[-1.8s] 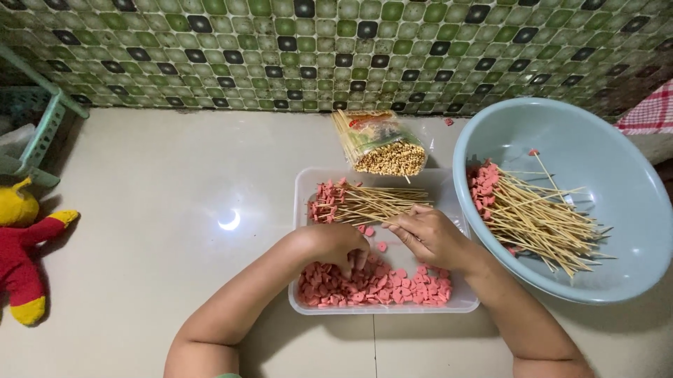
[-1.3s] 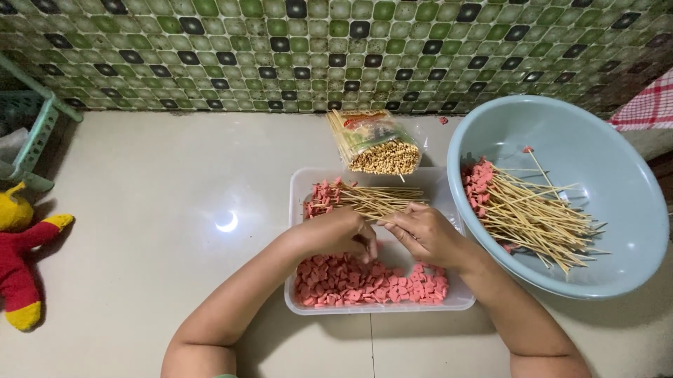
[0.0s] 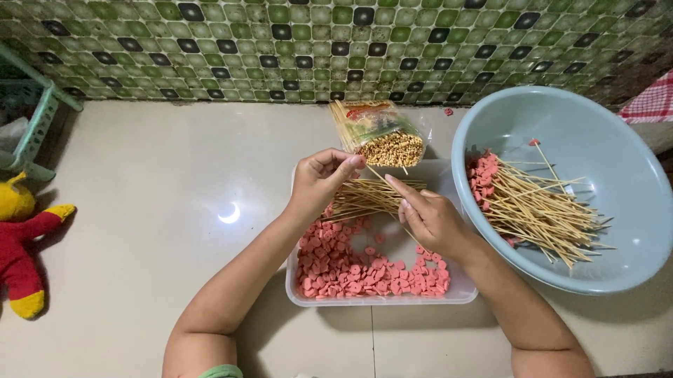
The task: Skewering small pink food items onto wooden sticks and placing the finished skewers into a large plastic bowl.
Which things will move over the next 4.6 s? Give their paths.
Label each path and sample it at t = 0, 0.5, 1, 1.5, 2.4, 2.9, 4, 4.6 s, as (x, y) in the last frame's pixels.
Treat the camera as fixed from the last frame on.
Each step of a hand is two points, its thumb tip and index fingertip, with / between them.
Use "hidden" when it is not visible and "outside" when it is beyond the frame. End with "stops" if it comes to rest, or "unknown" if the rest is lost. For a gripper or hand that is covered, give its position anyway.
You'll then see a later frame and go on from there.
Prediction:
wooden skewer: (405, 170) (405, 170) (405, 170) (405, 170) (403, 179) (394, 207) (391, 234) (416, 245)
left hand: (357, 160)/(359, 162) (353, 161)/(361, 173) (364, 167)/(365, 160) (376, 197)/(375, 202) (366, 189)/(363, 181) (374, 212)/(383, 210) (388, 250)/(397, 242) (388, 267)/(387, 262)
right hand: (408, 204)/(388, 176) (409, 205)/(389, 176) (408, 207)/(387, 181) (400, 204)/(386, 190) (410, 195)/(399, 194) (390, 260)/(390, 269) (405, 198)/(400, 219) (393, 224)/(395, 237)

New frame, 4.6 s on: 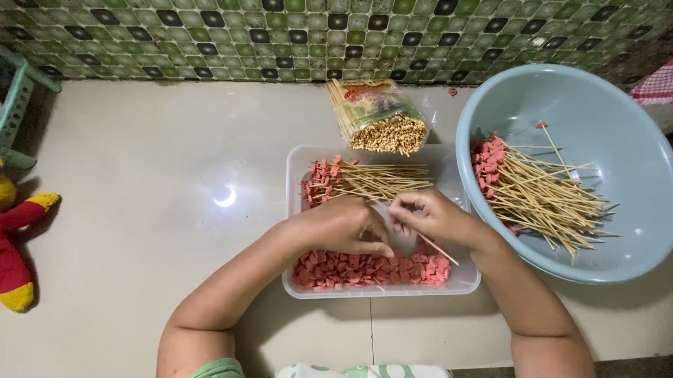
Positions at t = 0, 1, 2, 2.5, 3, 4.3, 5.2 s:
wooden skewer: (417, 232) (406, 207) (407, 209) (405, 203) (400, 175) (402, 178) (381, 175)
small pink food slice: hidden hidden hidden (368, 217) (355, 139) (364, 142) hidden
left hand: (388, 254)/(387, 249) (354, 258)/(355, 262) (351, 256)/(349, 263) (364, 217)/(367, 210) (356, 142)/(356, 138) (361, 153)/(366, 141) (361, 176)/(365, 177)
right hand: (393, 210)/(395, 224) (394, 197)/(398, 208) (394, 200)/(398, 209) (397, 197)/(393, 201) (409, 183)/(398, 177) (409, 183)/(399, 178) (401, 194)/(389, 165)

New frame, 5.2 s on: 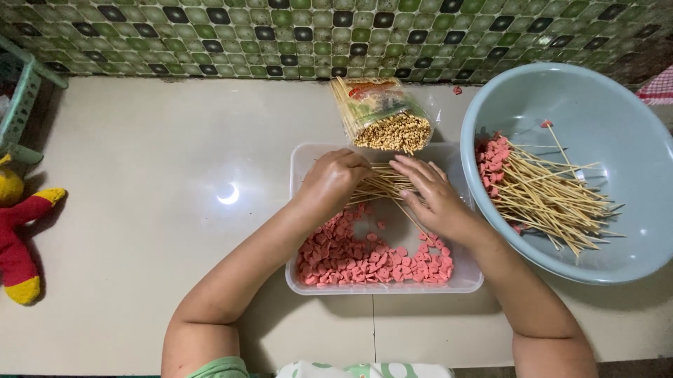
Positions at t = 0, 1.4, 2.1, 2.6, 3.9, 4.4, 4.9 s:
wooden skewer: hidden (416, 158) (404, 193) (431, 203) (397, 189) stops
left hand: (363, 175)/(367, 176) (371, 191)/(375, 176) (387, 215)/(401, 208) (381, 273)/(389, 255) (369, 266)/(375, 263) (365, 265)/(369, 249) (357, 263)/(364, 253)
right hand: (403, 193)/(390, 164) (426, 176)/(414, 165) (426, 190)/(412, 176) (419, 179)/(429, 207) (398, 200)/(387, 190) (396, 201)/(383, 192) (397, 201)/(382, 191)

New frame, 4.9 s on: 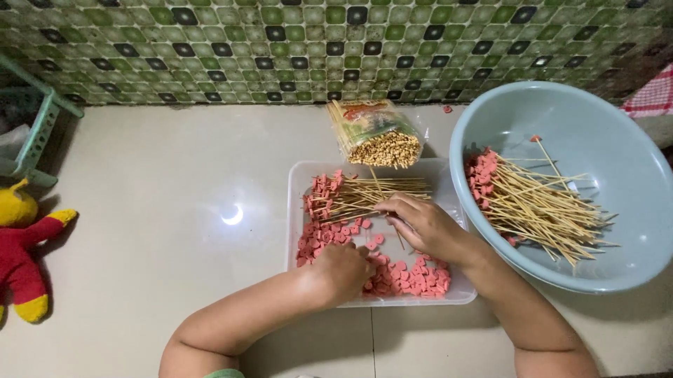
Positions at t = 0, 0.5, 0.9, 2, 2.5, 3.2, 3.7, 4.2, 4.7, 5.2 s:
wooden skewer: (387, 208) (386, 207) (386, 208) (383, 195) (386, 194) (395, 193) (390, 195) hidden hidden hidden
left hand: (356, 280)/(362, 270) (353, 272)/(358, 271) (361, 271)/(362, 272) (348, 161)/(347, 153) (346, 163)/(347, 154) (356, 175)/(360, 150) (359, 177)/(364, 160) (354, 181)/(352, 184) stops
right hand: (391, 218)/(376, 208) (391, 219)/(375, 209) (389, 220)/(374, 210) (396, 209)/(378, 184) (396, 208)/(380, 187) (404, 203)/(387, 183) (401, 204)/(383, 187) (404, 197)/(390, 178) (401, 204)/(391, 172) (396, 208)/(393, 173)

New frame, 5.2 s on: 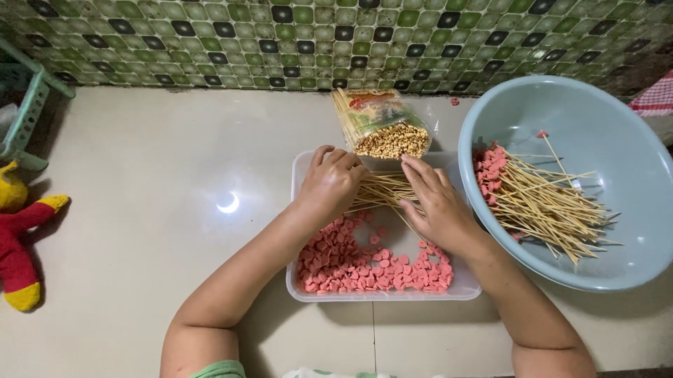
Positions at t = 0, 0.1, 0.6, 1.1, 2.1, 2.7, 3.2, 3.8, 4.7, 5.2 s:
wooden skewer: hidden hidden hidden hidden (396, 202) (422, 195) (413, 188) (396, 193) stops
wooden skewer: hidden hidden hidden hidden (416, 251) (430, 254) stops
wooden skewer: hidden hidden hidden hidden hidden hidden (394, 233) (394, 233) (391, 221) (391, 219)
left hand: (361, 174)/(363, 174) (362, 173)/(362, 172) (360, 178)/(364, 175) (361, 180)/(366, 175) (384, 223)/(386, 221) (402, 281)/(409, 265) (366, 268)/(365, 259) (362, 260)/(364, 261) (365, 227)/(364, 225) (356, 241)/(359, 227)
right hand: (403, 202)/(402, 165) (400, 203)/(401, 165) (398, 205)/(395, 165) (408, 194)/(402, 167) (418, 190)/(401, 171) (421, 199)/(416, 211) (414, 199)/(402, 195) (407, 207)/(389, 203) stops

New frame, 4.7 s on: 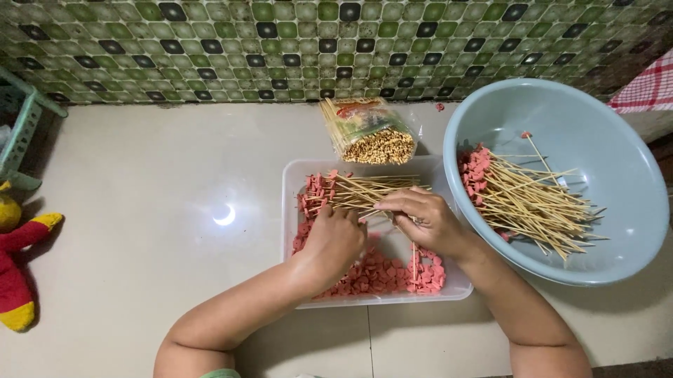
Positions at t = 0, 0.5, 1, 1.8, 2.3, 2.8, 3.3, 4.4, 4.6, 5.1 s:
wooden skewer: (381, 196) (382, 198) (382, 197) (382, 198) (384, 191) (394, 185) (384, 179) (382, 184) (381, 184) (376, 192)
small pink food slice: hidden hidden hidden hidden (375, 238) (346, 156) (342, 148) (341, 153) (341, 153) hidden
left hand: (357, 231)/(355, 230) (348, 246)/(351, 231) (339, 280)/(347, 267) (356, 264)/(355, 273) (359, 242)/(364, 247) (344, 159)/(346, 150) (336, 149)/(336, 140) (341, 151)/(337, 135) (344, 152)/(338, 136) (365, 190)/(359, 186)
right hand: (392, 213)/(376, 208) (394, 211)/(376, 206) (398, 218)/(379, 207) (393, 214)/(374, 208) (394, 209)/(376, 202) (402, 197)/(384, 175) (401, 198)/(380, 177) (398, 201)/(378, 181) (398, 201)/(378, 182) (396, 203)/(378, 187)

